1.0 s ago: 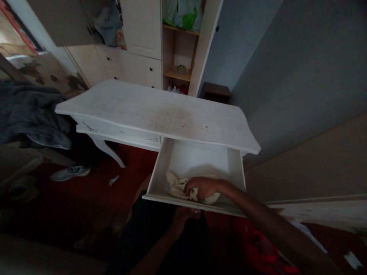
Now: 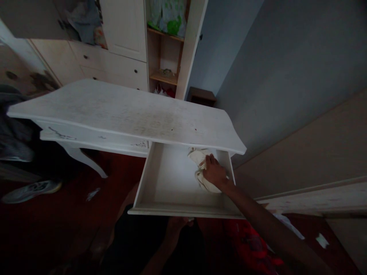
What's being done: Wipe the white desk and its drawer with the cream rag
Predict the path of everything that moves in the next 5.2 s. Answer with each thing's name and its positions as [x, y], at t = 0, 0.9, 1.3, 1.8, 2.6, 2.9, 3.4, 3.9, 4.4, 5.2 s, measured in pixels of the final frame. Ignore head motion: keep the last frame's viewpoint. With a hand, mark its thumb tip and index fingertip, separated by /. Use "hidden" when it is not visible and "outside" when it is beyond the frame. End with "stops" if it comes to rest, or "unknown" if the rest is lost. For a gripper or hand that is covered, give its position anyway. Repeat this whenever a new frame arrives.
cream rag: [205, 170] [198, 168] [180, 164] [167, 166] [162, 189] [162, 195] [195, 194] [205, 189] [206, 179] [204, 165]
left hand: [186, 217]/[190, 218] [186, 217]/[190, 219] [185, 216]/[192, 222] [185, 216]/[191, 218] [185, 216]/[191, 223] [186, 216]/[190, 224] stops
right hand: [205, 169]/[207, 156] [187, 159]/[192, 150] [168, 156]/[170, 147] [165, 150]/[163, 144] [161, 182]/[149, 174] [161, 196]/[147, 199] [200, 202]/[188, 203] [215, 199]/[208, 184] [210, 174]/[211, 169] [201, 155]/[205, 155]

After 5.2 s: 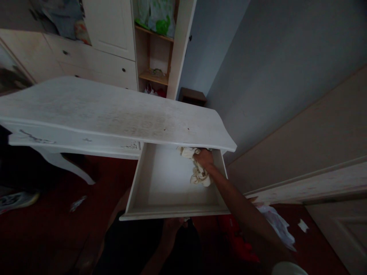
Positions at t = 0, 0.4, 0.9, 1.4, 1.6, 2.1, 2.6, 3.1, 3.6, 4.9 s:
cream rag: [197, 164] [187, 163] [161, 157] [157, 156] [158, 161] [158, 188] [160, 189] [182, 190] [196, 178] [197, 159]
right hand: [195, 155]/[198, 154] [182, 155]/[185, 151] [152, 156]/[154, 150] [150, 161]/[149, 156] [149, 168]/[147, 163] [147, 201]/[144, 200] [152, 204]/[148, 204] [182, 191]/[174, 191] [200, 170]/[191, 162] [201, 160]/[202, 155]

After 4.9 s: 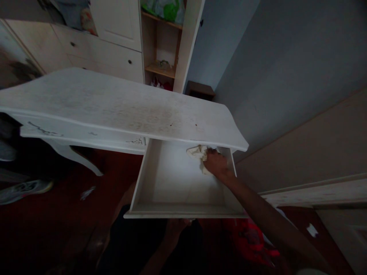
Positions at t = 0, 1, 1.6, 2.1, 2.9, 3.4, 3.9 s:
cream rag: [204, 157] [205, 158] [184, 156] [161, 156] [158, 184] [159, 189] [192, 187]
right hand: [208, 158]/[209, 153] [201, 154]/[204, 150] [185, 158]/[184, 147] [157, 158]/[154, 147] [152, 186]/[148, 179] [152, 199]/[152, 201] [185, 202]/[187, 203]

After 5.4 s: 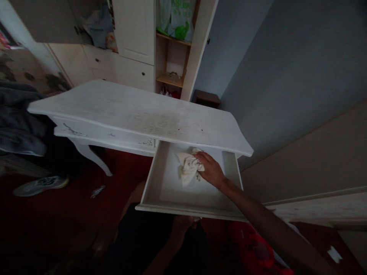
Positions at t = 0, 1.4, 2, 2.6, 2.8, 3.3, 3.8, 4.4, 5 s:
cream rag: [191, 167] [210, 204] [225, 187] [208, 162] [202, 163] [169, 155] [169, 153] [208, 157] [231, 168]
right hand: [200, 167]/[193, 156] [227, 219]/[207, 205] [239, 189]/[224, 186] [216, 164]/[210, 155] [205, 164]/[199, 154] [170, 151]/[169, 140] [175, 145]/[178, 140] [218, 151]/[222, 146] [236, 155]/[236, 152]

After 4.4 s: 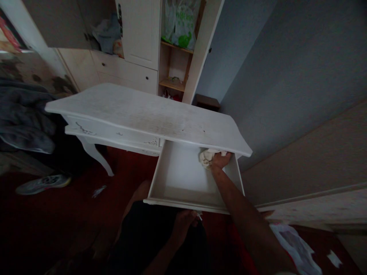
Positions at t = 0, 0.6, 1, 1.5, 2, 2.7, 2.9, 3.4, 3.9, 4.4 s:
cream rag: [210, 157] [232, 166] [242, 122] [214, 131] [221, 131] stops
white desk drawer: [197, 176] [199, 175] [197, 175] [195, 176] [197, 176] [200, 173] [202, 172] [202, 162] [199, 152] [198, 151]
left hand: [194, 211]/[199, 219] [194, 211]/[199, 218] [194, 211]/[196, 215] [192, 211]/[194, 213] [192, 211]/[194, 211] [196, 205]/[198, 209] [197, 200]/[200, 207] [200, 179]/[201, 183] [196, 158]/[197, 161] [196, 151]/[196, 151]
right hand: [219, 151]/[223, 147] [236, 154]/[237, 152] [244, 119]/[247, 111] [214, 136]/[217, 123] [238, 131]/[235, 139] [236, 137]/[237, 136] stops

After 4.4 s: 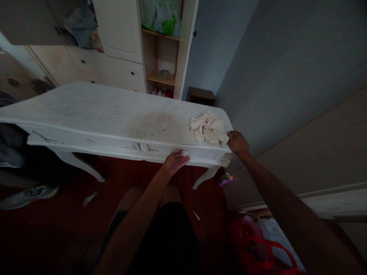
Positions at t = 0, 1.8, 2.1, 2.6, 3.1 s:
cream rag: [209, 129] hidden [197, 130] [149, 161] [142, 157]
left hand: [183, 153]/[183, 152] [134, 117]/[133, 116] stops

